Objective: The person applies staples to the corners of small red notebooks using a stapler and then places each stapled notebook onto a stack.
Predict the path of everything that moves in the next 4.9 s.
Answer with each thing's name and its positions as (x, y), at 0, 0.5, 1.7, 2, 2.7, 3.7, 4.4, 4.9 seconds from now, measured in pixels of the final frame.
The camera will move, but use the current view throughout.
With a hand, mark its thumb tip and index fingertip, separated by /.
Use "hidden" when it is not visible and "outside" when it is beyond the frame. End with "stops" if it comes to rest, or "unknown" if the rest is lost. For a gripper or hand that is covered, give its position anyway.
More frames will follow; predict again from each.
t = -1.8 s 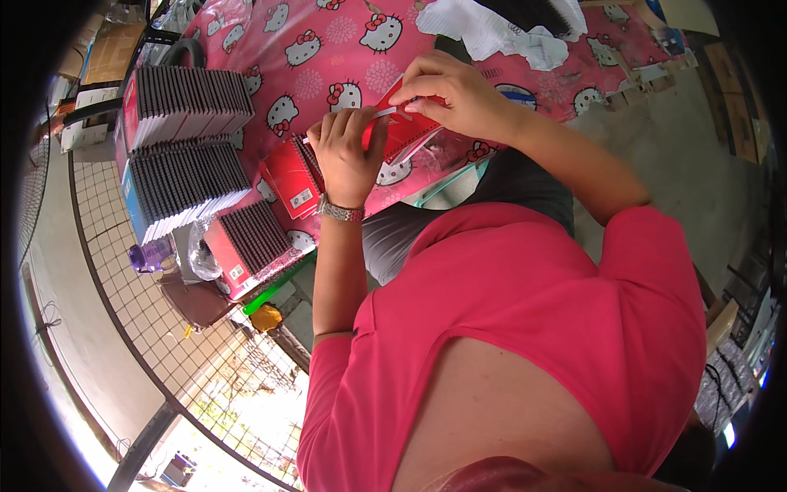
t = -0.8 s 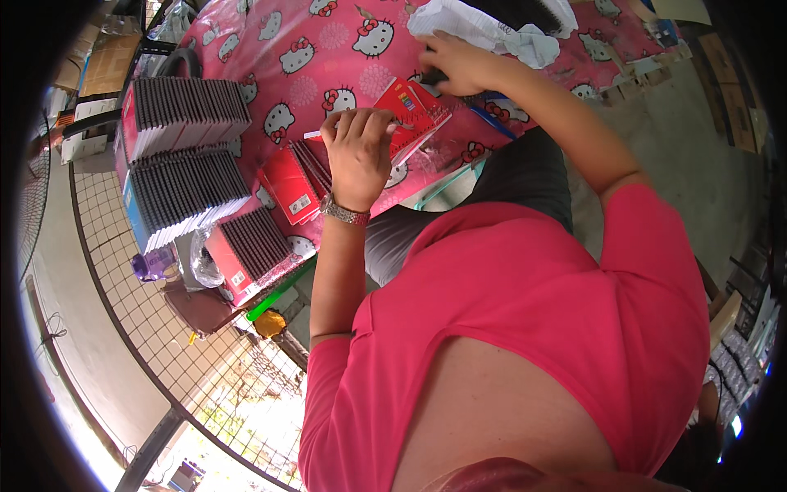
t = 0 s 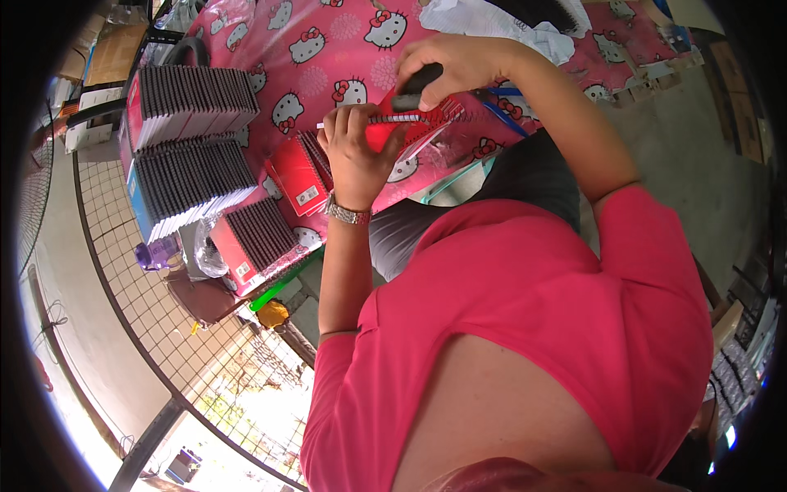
dark rubber pad: (418, 85) (382, 94) (432, 49) stops
blue-handled pliers: (499, 105) (499, 105) (380, 141) (384, 149) (388, 152) (385, 154) (492, 97) (510, 109)
small red notebook: (375, 129) (365, 129) (387, 98) (384, 101) (386, 98) (382, 100) (290, 175) (292, 177)
small red notebook: (418, 123) (418, 123) (418, 123) (418, 123) (418, 123) (418, 123) (418, 123) (394, 117)
thin black spiral coil: (421, 118) (405, 116) (384, 82) (383, 82) (383, 82) (374, 89) hidden hidden
left hand: (400, 128)/(376, 110) (364, 128)/(348, 114) (360, 132)/(352, 115) (364, 130)/(357, 114) (364, 132)/(355, 116) (353, 139)/(348, 117) (297, 202)/(281, 203) (420, 142)/(418, 128)
right hand: (430, 106)/(411, 91) (399, 99)/(370, 95) (400, 157)/(381, 129) (407, 161)/(388, 140) (406, 163)/(389, 133) (395, 163)/(385, 132) (492, 84)/(487, 68) outside

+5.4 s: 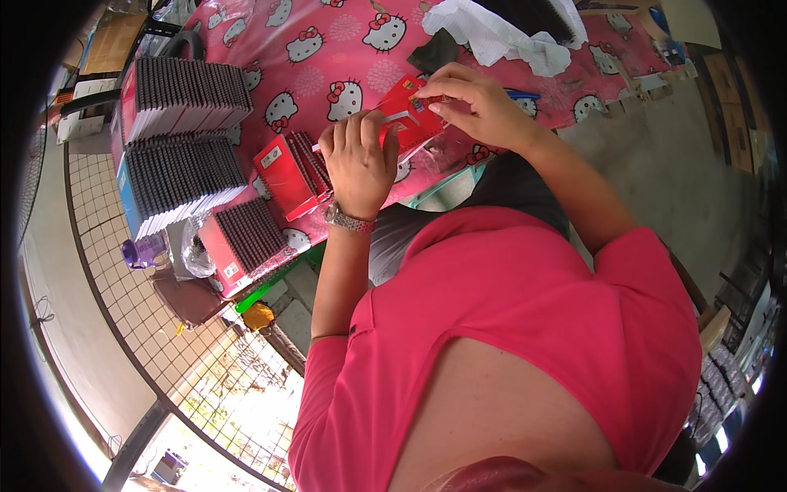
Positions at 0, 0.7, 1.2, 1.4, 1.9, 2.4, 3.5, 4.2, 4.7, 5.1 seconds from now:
dark rubber pad: (434, 52) (434, 52) (429, 59) (428, 57) (429, 106) (403, 100) (440, 54) stops
blue-handled pliers: (519, 97) (519, 97) (519, 97) (519, 97) (519, 97) (519, 97) hidden (373, 147) (460, 111) (507, 107)
small red notebook: (366, 135) (373, 135) (374, 138) (370, 139) (380, 141) (377, 139) (388, 125) (380, 98) (314, 140) (289, 175)
thin black spiral coil: hidden (428, 118) (431, 120) (430, 122) (426, 135) (403, 127) (378, 98) (374, 82) (314, 132) hidden
left hand: (390, 128)/(381, 113) (408, 128)/(404, 103) (415, 132)/(407, 117) (406, 135)/(391, 119) (406, 142)/(389, 126) (367, 136)/(353, 121) (346, 129)/(339, 119) (347, 134)/(343, 123) (281, 156)/(277, 143) (315, 119)/(307, 106)
right hand: (437, 108)/(420, 94) (428, 127)/(404, 84) (428, 70)/(418, 49) (435, 71)/(428, 50) (441, 129)/(412, 113) (414, 120)/(379, 116) (463, 87)/(457, 49) (386, 161)/(368, 128) (449, 126)/(448, 93) (508, 9)/outside

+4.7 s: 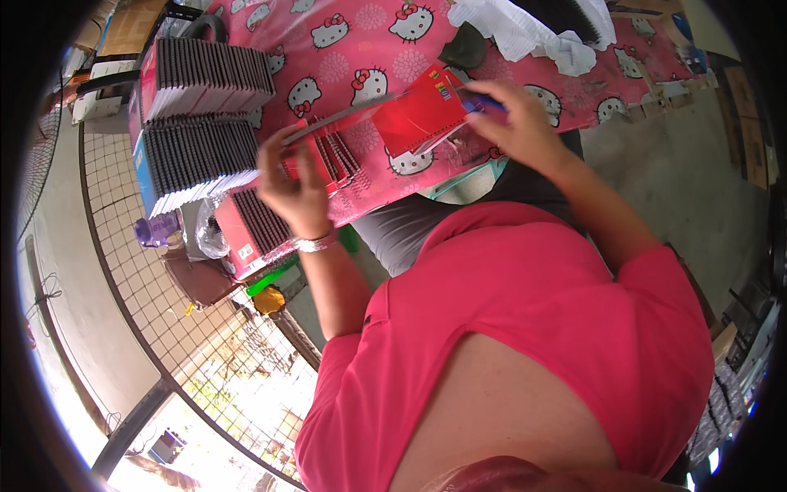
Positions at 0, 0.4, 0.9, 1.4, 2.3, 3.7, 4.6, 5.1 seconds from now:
dark rubber pad: (464, 47) (464, 47) (464, 47) (464, 47) (453, 52) (449, 76) (420, 90) (397, 95)
blue-handled pliers: (483, 103) (535, 113) stops
small red notebook: (334, 125) (307, 160) stops
small red notebook: (418, 113) (418, 113) (415, 105) (390, 110) (390, 115) (395, 116) (402, 121) (404, 121)
thin black spiral coil: hidden hidden hidden (451, 85) (453, 102) (450, 113) (437, 110) (408, 110)
left hand: (300, 140)/(296, 127) (336, 105)/(328, 92) (413, 125)/(422, 107) (419, 101)/(407, 91) (430, 108)/(422, 90) (417, 121)/(413, 99) (385, 121)/(375, 105) (385, 117)/(371, 101)
right hand: (472, 118)/(472, 85) (533, 4)/outside outside (457, 86)/(442, 74) (450, 65)/(437, 44) (468, 77)/(434, 71) (449, 89)/(398, 87) (423, 98)/(383, 94)

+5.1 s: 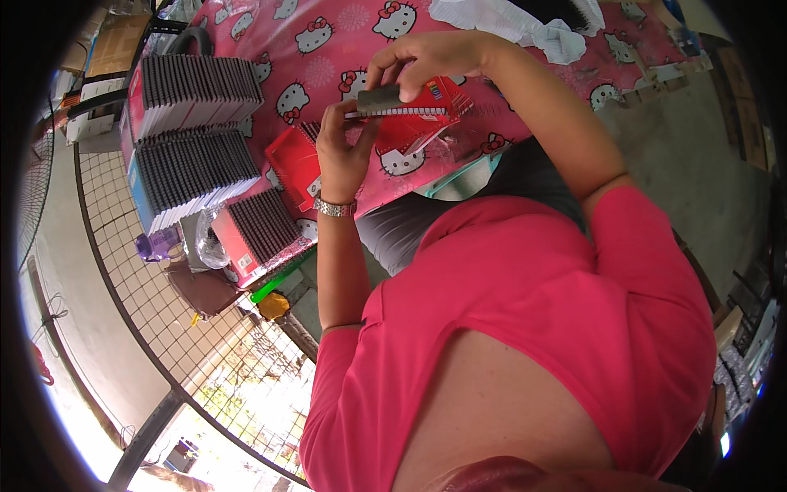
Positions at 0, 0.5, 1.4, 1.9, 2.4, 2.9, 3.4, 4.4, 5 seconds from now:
dark rubber pad: (382, 98) (457, 51) (452, 44) stops
blue-handled pliers: (522, 108) (522, 108) (379, 149) (456, 97) (509, 94) stops
small red notebook: (393, 123) (402, 109) (393, 102) (297, 136) (297, 157) stops
small red notebook: hidden hidden hidden (410, 115) (410, 115) (396, 109) (386, 105) (384, 113) (384, 120)
thin black spiral coil: (396, 112) (390, 84) (382, 91) (270, 142) hidden hidden hidden hidden hidden
left hand: (375, 119)/(360, 104) (358, 112)/(351, 105) (356, 129)/(348, 120) (288, 163)/(292, 171) (402, 134)/(384, 123) (404, 113)/(404, 100) (432, 81)/(411, 88) (437, 108)/(412, 104) (421, 114)/(416, 97)
right hand: (410, 99)/(370, 97) (464, 63)/(444, 32) (398, 157)/(371, 129) (448, 110)/(444, 77) outside outside outside (444, 105)/(431, 100) (440, 111)/(426, 88)

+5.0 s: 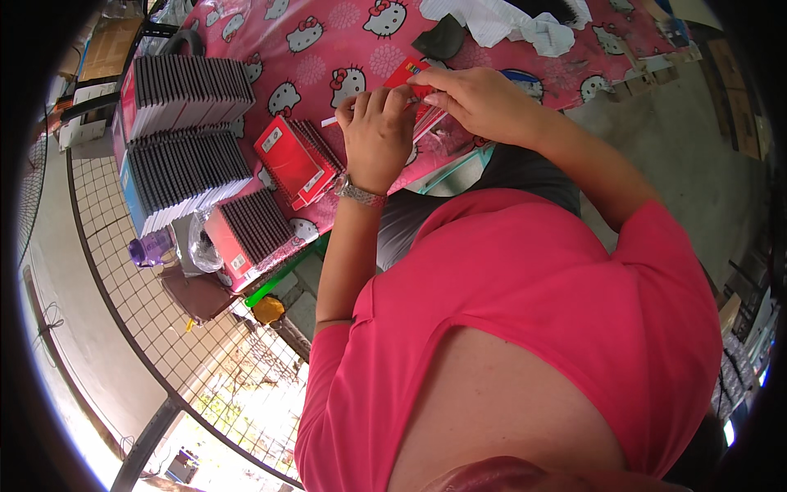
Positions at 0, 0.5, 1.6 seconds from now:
dark rubber pad: (440, 38) (431, 43) (427, 96)
thin black spiral coil: (427, 101) (423, 110) (430, 124)
left hand: (412, 108)/(406, 90) (397, 108)/(387, 94) (394, 121)/(382, 108)
right hand: (431, 103)/(416, 81) (438, 53)/(430, 37) (433, 122)/(412, 94)

